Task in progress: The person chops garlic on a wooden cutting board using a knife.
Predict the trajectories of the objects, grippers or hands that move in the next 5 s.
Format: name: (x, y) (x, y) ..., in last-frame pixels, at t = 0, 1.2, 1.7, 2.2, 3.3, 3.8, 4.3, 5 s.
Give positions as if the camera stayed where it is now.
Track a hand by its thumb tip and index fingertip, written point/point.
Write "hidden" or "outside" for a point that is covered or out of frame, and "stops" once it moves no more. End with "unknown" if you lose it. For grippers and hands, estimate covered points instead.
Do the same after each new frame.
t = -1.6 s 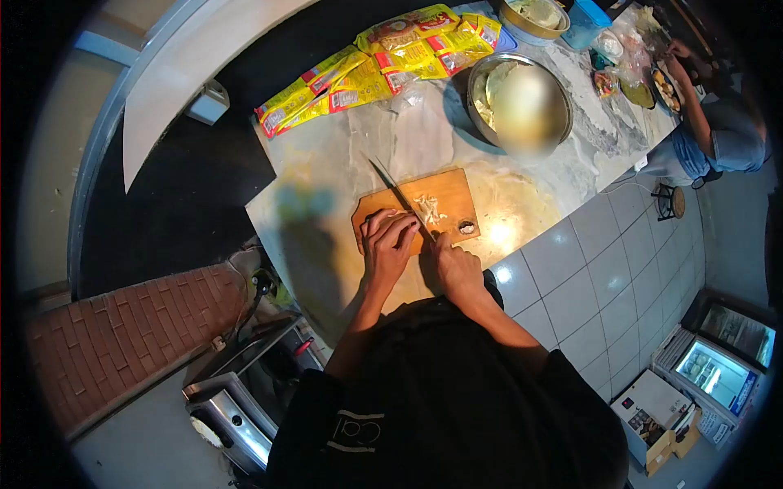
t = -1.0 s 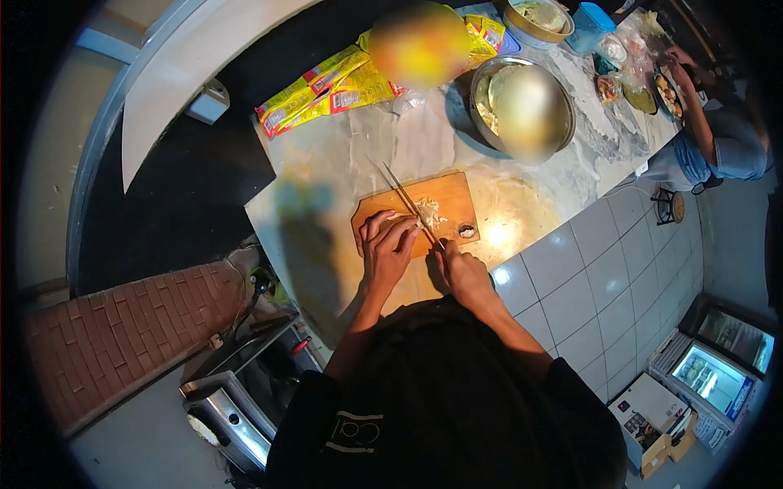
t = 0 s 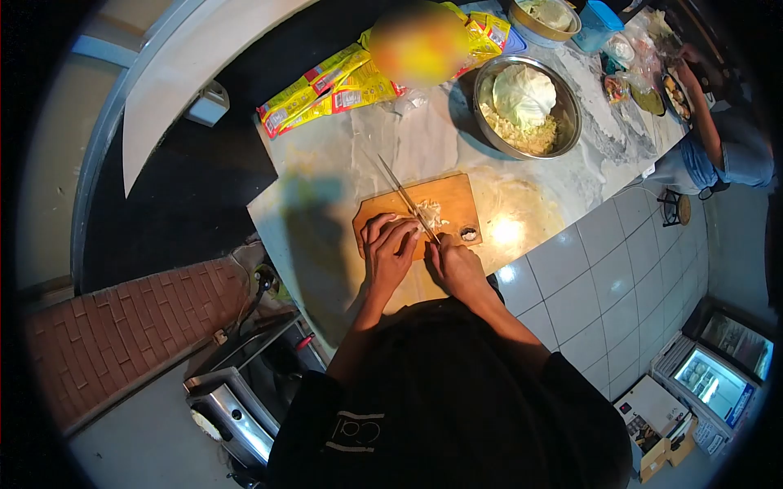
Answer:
kitchen knife: (412, 207) (409, 212) (412, 214) (408, 210) (407, 205) (403, 208) (410, 213) (435, 205)
left hand: (415, 230)/(415, 221) (416, 231)/(413, 221) (414, 232)/(410, 222) (412, 230)/(410, 221) (411, 230)/(410, 222) (404, 228)/(402, 219) (401, 226)/(397, 214) (414, 202)/(413, 198)
right hand: (431, 245)/(445, 247) (433, 252)/(444, 250) (428, 251)/(443, 252) (426, 248)/(439, 250) (422, 242)/(438, 247) (419, 244)/(435, 250) (428, 248)/(445, 251) (452, 245)/(463, 246)

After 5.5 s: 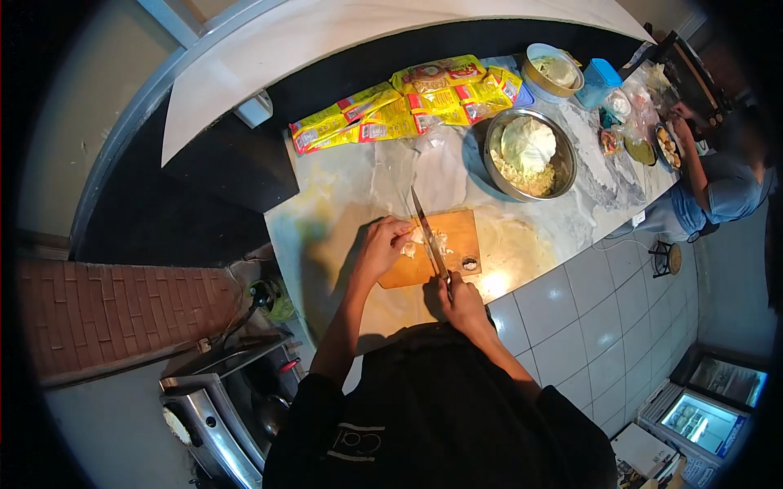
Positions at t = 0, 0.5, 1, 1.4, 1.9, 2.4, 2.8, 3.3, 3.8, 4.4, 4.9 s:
right hand: (441, 281)/(449, 281) (432, 279)/(443, 283) (432, 280)/(445, 282) (437, 275)/(451, 277) (435, 279)/(448, 282) (430, 277)/(445, 283) (428, 270)/(443, 280) (425, 265)/(440, 275) (427, 271)/(443, 277) (431, 270)/(442, 278) (439, 275)/(446, 280)

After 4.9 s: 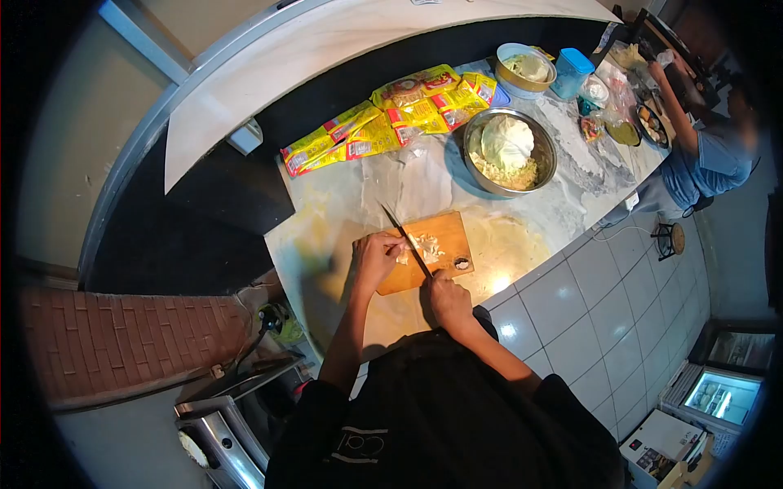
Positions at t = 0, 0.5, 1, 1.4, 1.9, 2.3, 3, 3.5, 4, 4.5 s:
kitchen knife: (410, 243) (414, 243) (410, 244) (407, 245) (406, 242) (404, 241) (429, 233) (412, 249) stops
right hand: (433, 278)/(441, 282) (431, 273)/(443, 276) (424, 276)/(437, 278) (421, 277)/(434, 280) (418, 272)/(433, 280) (419, 268)/(432, 278) (441, 272)/(453, 275) (430, 282)/(442, 285) stops

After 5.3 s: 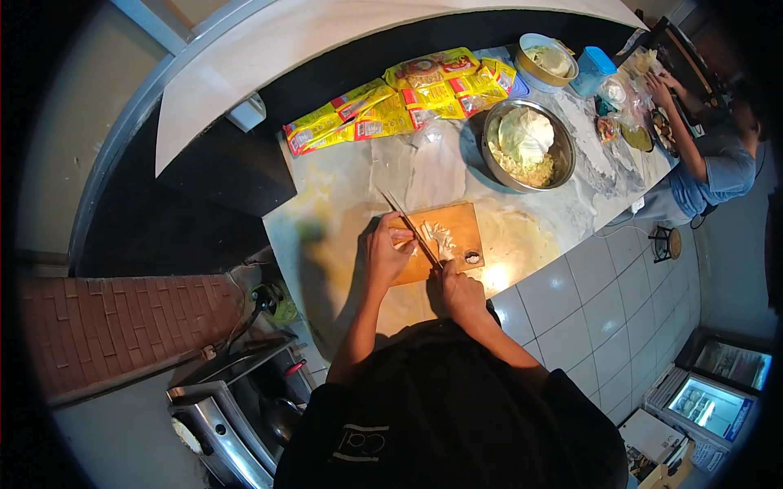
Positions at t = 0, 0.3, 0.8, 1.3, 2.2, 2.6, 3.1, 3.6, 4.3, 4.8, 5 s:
kitchen knife: (418, 236) (417, 237) (420, 243) (424, 239) (463, 226) (463, 226) (419, 238) (430, 236) (433, 240) (434, 238) (430, 229)
garlic pieces: (407, 243) (408, 248) (408, 248) (408, 248) (444, 252) (443, 251) (383, 216) (402, 220) (413, 221) (419, 233) (421, 234)
left hand: (415, 239)/(398, 210) (408, 199)/(406, 188) (455, 190)/(457, 161) (454, 180)/(456, 156) (446, 259)/(446, 245) (445, 260)/(444, 249) (386, 217)/(382, 210) (406, 222)/(400, 214) (417, 221)/(412, 210) (419, 230)/(418, 221) (419, 230)/(420, 224)
right hand: (436, 270)/(451, 267) (437, 270)/(451, 271) (436, 271)/(451, 266) (439, 270)/(451, 271) (474, 266)/(481, 269) (474, 267)/(479, 269) (439, 275)/(447, 275) (443, 273)/(453, 276) (447, 280)/(454, 279) (448, 275)/(457, 277) (446, 270)/(458, 271)

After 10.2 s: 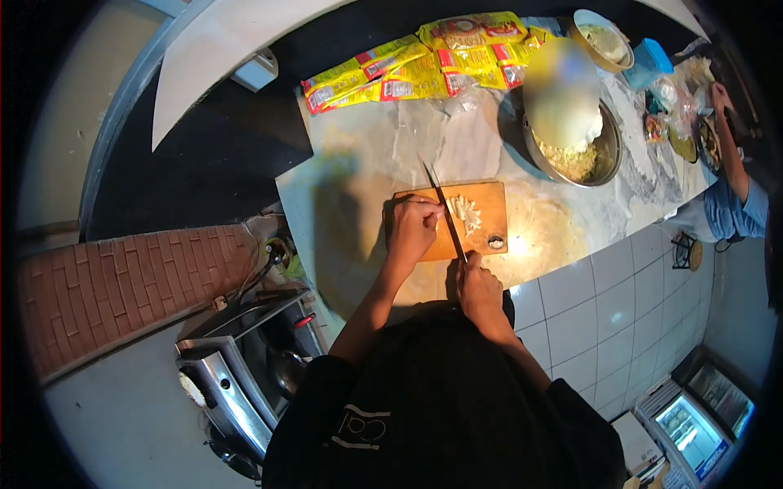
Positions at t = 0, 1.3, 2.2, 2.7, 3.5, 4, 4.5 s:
kitchen knife: (448, 218) (456, 213) (450, 222) (448, 219) (452, 219) (463, 210) (449, 224)
garlic pieces: (443, 210) (449, 213) (445, 217) (444, 219) (445, 216) (424, 228) (430, 229)
left hand: (437, 208)/(440, 203) (442, 213)/(445, 206) (444, 216)/(445, 211) (442, 218)/(445, 215) (442, 215)/(441, 208) (424, 234)/(419, 216) (424, 233)/(423, 220)

